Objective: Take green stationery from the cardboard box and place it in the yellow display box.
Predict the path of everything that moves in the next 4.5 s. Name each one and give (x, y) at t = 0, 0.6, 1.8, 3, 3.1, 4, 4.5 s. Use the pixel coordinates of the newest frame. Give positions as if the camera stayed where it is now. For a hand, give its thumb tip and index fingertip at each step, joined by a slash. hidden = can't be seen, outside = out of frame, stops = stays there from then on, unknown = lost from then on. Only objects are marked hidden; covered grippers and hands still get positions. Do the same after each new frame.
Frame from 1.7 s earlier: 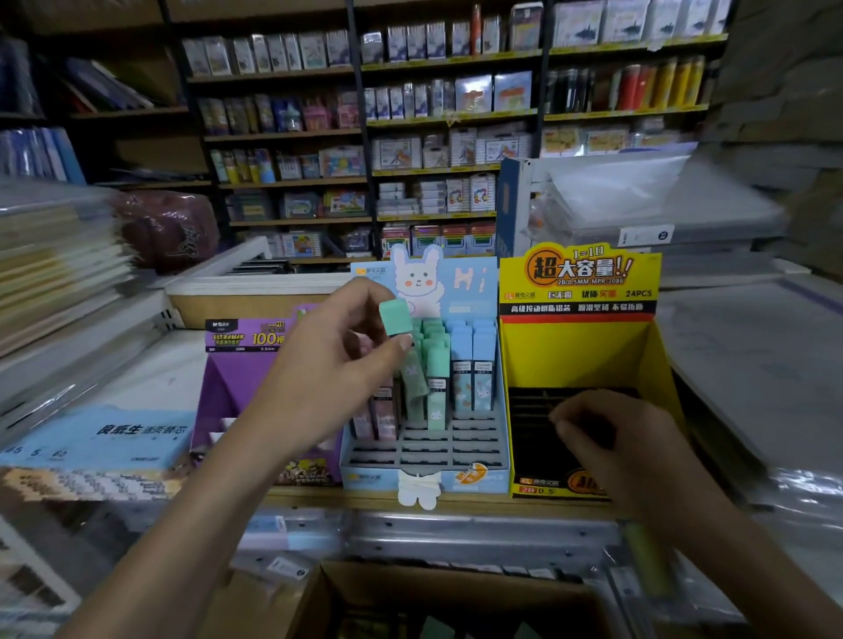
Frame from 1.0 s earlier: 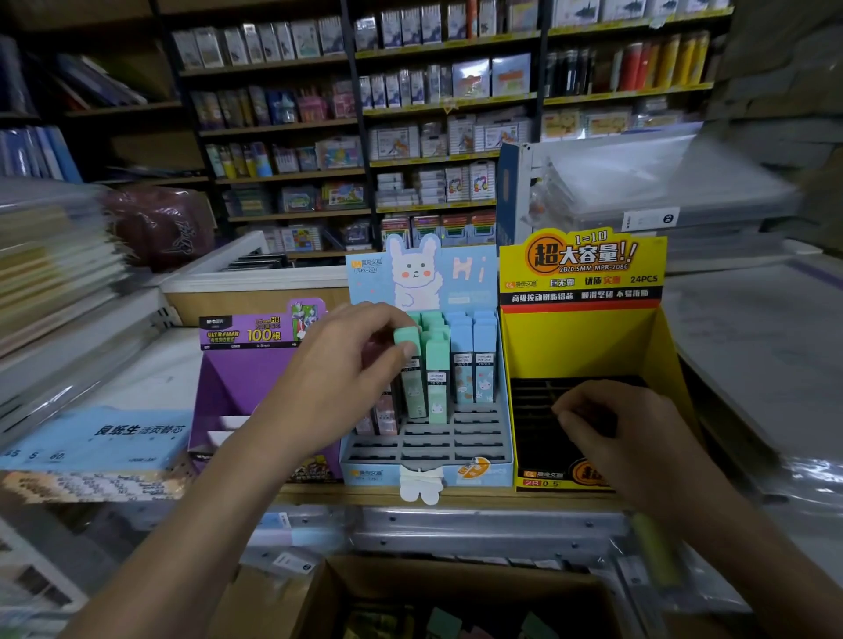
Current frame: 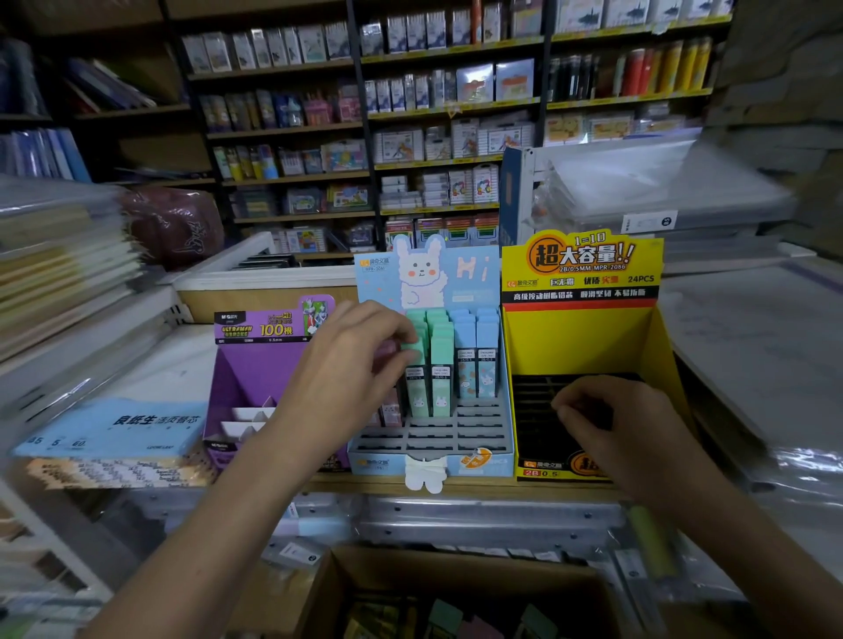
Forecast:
slim green lead case with rabbit print: (416, 379) (414, 362) stops
green floral lead case: hidden hidden hidden hidden hidden outside (455, 596)
left hand: (412, 357)/(408, 345) (428, 522)/(430, 515) outside outside outside outside (453, 602)/outside
right hand: (558, 411)/(551, 414) (547, 507)/(540, 517) outside outside outside outside (485, 603)/(472, 597)

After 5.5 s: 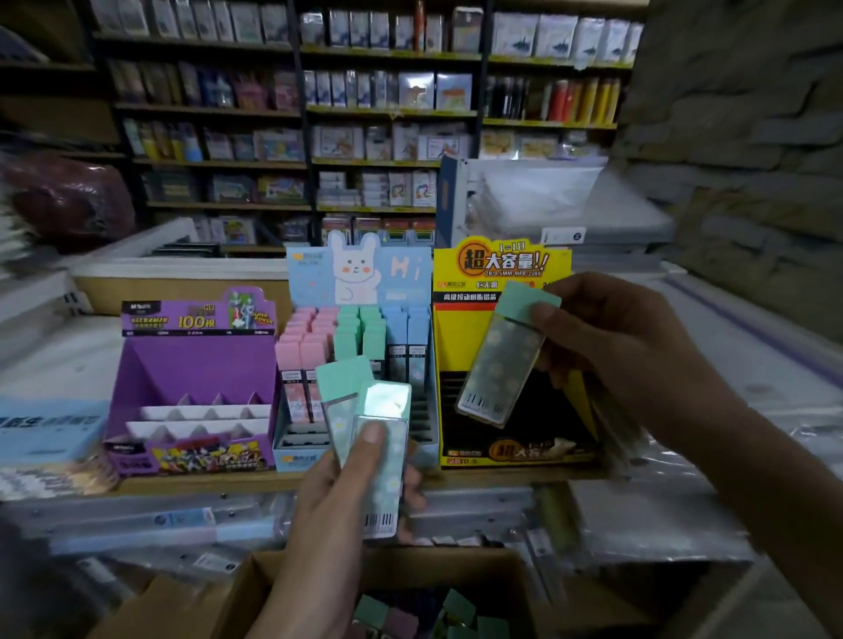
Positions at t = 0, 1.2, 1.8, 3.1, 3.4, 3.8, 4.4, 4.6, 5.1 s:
green floral lead case: (507, 354) (470, 339) (460, 343) (456, 327) (456, 327) hidden hidden hidden hidden
green floral lead case: (382, 458) (418, 428) (443, 418) (490, 328) (485, 329) (478, 343) (470, 348) (471, 349) (488, 340)
green floral lead case: (345, 408) (382, 393) (405, 394) (415, 382) (412, 383) (411, 382) (423, 375) (428, 371) (472, 321)
left hand: (382, 429)/(413, 441) (412, 419)/(426, 412) (436, 410)/(447, 393) (410, 378)/(433, 386) (409, 384)/(415, 367) (407, 382)/(414, 368) (421, 376)/(419, 356) (426, 368)/(416, 336) (461, 308)/(446, 267)
right hand: (537, 312)/(534, 312) (489, 315)/(487, 299) (488, 319)/(465, 302) (501, 297)/(499, 283) (491, 308)/(493, 292) (485, 323)/(483, 307) (490, 324)/(473, 313) (491, 324)/(473, 312) (542, 296)/(537, 299)

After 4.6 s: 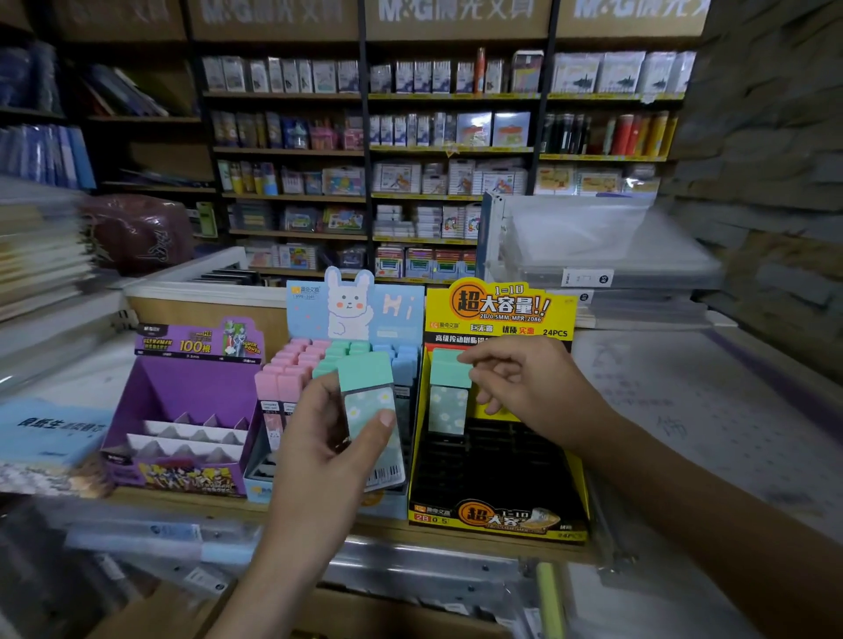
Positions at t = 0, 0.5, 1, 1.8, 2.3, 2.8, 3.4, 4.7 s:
green floral lead case: (449, 397) (466, 389) (466, 389) hidden hidden hidden hidden hidden
green floral lead case: (373, 420) (418, 371) (447, 384) (450, 397) (451, 404) stops
left hand: (388, 414)/(378, 380) (428, 355)/(414, 311) (451, 357)/(450, 343) (438, 359)/(451, 351) (446, 374)/(448, 362) (439, 383)/(447, 365) (352, 547)/(356, 562) outside
right hand: (480, 371)/(462, 357) (526, 347)/(518, 350) (618, 434)/(619, 445) (621, 435)/(619, 442) (620, 434)/(617, 444) (619, 436)/(616, 444) (482, 550)/(472, 558) outside

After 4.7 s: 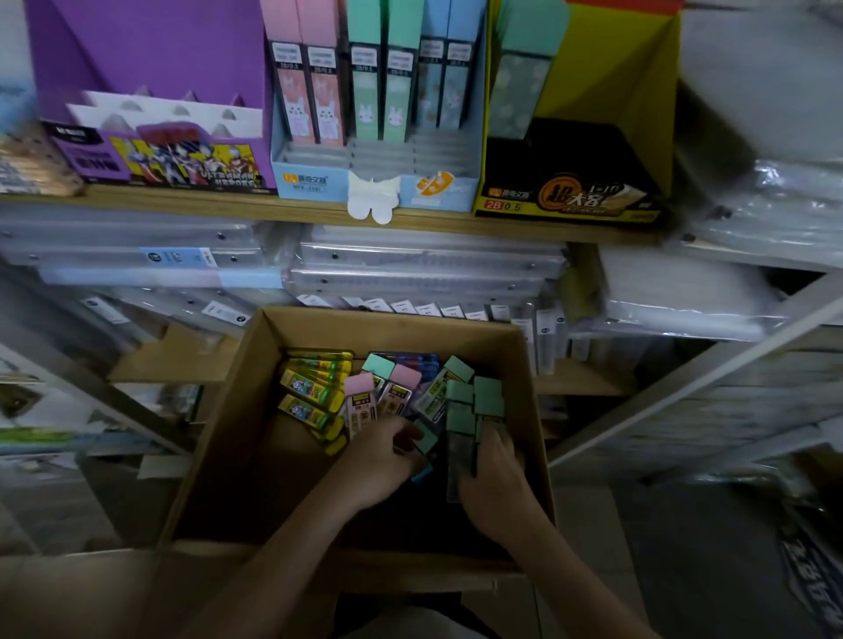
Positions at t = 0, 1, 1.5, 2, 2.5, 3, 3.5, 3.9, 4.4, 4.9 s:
green floral lead case: hidden hidden hidden (442, 395) (436, 362) (445, 313) (549, 177) (641, 2) (565, 6) (554, 49)
green floral lead case: hidden hidden hidden (453, 455) (452, 433) (413, 352) (423, 254) (452, 172) (473, 109) (473, 104)
green floral lead case: hidden hidden hidden (416, 366) (404, 328) (391, 288) (401, 177) (417, 105) (431, 47) (433, 40)
left hand: (426, 453)/(424, 429) (464, 439)/(460, 441) (471, 435)/(470, 426) (452, 393)/(434, 377) (430, 349)/(441, 335) (423, 314)/(437, 291) (438, 241)/(449, 205) (465, 158)/(473, 149) (486, 88)/(492, 88) (484, 87)/(491, 80)
right hand: (464, 465)/(474, 426) (481, 470)/(465, 415) (468, 442)/(460, 415) (448, 391)/(435, 384) (441, 357)/(439, 348) (453, 312)/(449, 295) (562, 171)/(575, 119) outside outside outside

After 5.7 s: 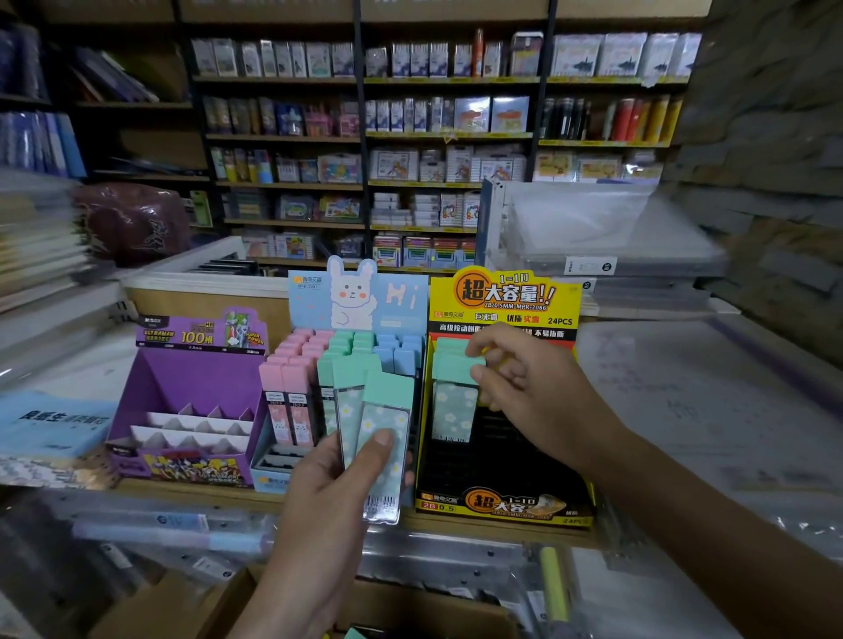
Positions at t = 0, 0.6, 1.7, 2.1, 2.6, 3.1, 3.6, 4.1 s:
green floral lead case: (456, 398) (453, 400) (443, 381) hidden hidden hidden hidden hidden
green floral lead case: (383, 448) (393, 440) (473, 377) (460, 394) (456, 406) (455, 401) (450, 408) (449, 413)
green floral lead case: (353, 408) (361, 406) (353, 419) (349, 424) (353, 426) (356, 426) stops
left hand: (388, 437)/(400, 422) (400, 431)/(410, 411) (363, 421)/(387, 423) (360, 429)/(382, 424) (363, 428)/(380, 415) (363, 428)/(381, 423) (366, 426)/(382, 418) (368, 426)/(378, 402)
right hand: (477, 369)/(467, 358) (479, 369)/(464, 353) (494, 338)/(497, 327) (476, 370)/(477, 355) (472, 373)/(467, 352) (471, 375)/(463, 353) (469, 378)/(463, 367) (466, 387)/(464, 376)

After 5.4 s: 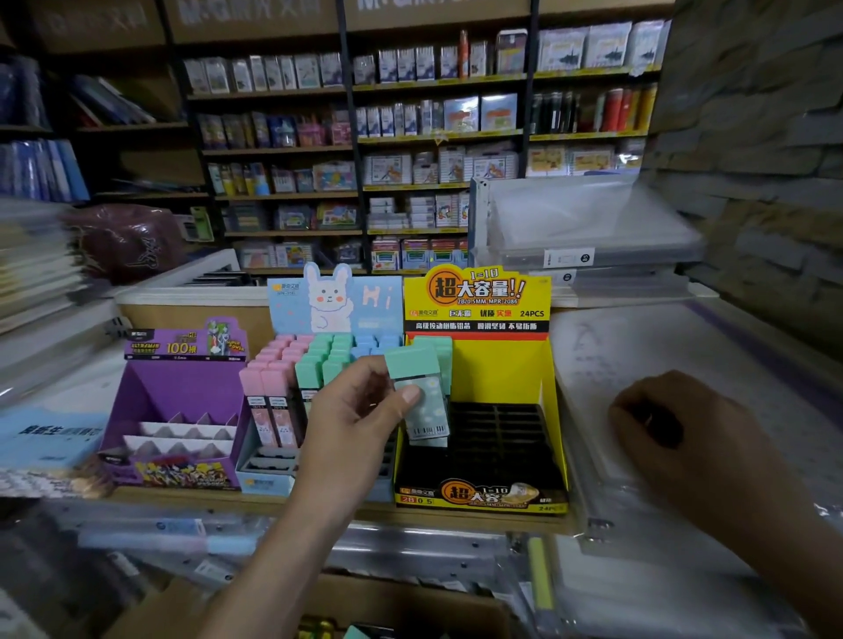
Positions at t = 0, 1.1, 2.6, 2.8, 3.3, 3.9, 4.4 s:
green floral lead case: (420, 394) (425, 418) (438, 401) stops
left hand: (415, 393)/(420, 376) (420, 418)/(402, 408) outside outside outside outside outside
right hand: (618, 424)/(617, 428) (614, 426)/(614, 427) outside outside outside outside outside

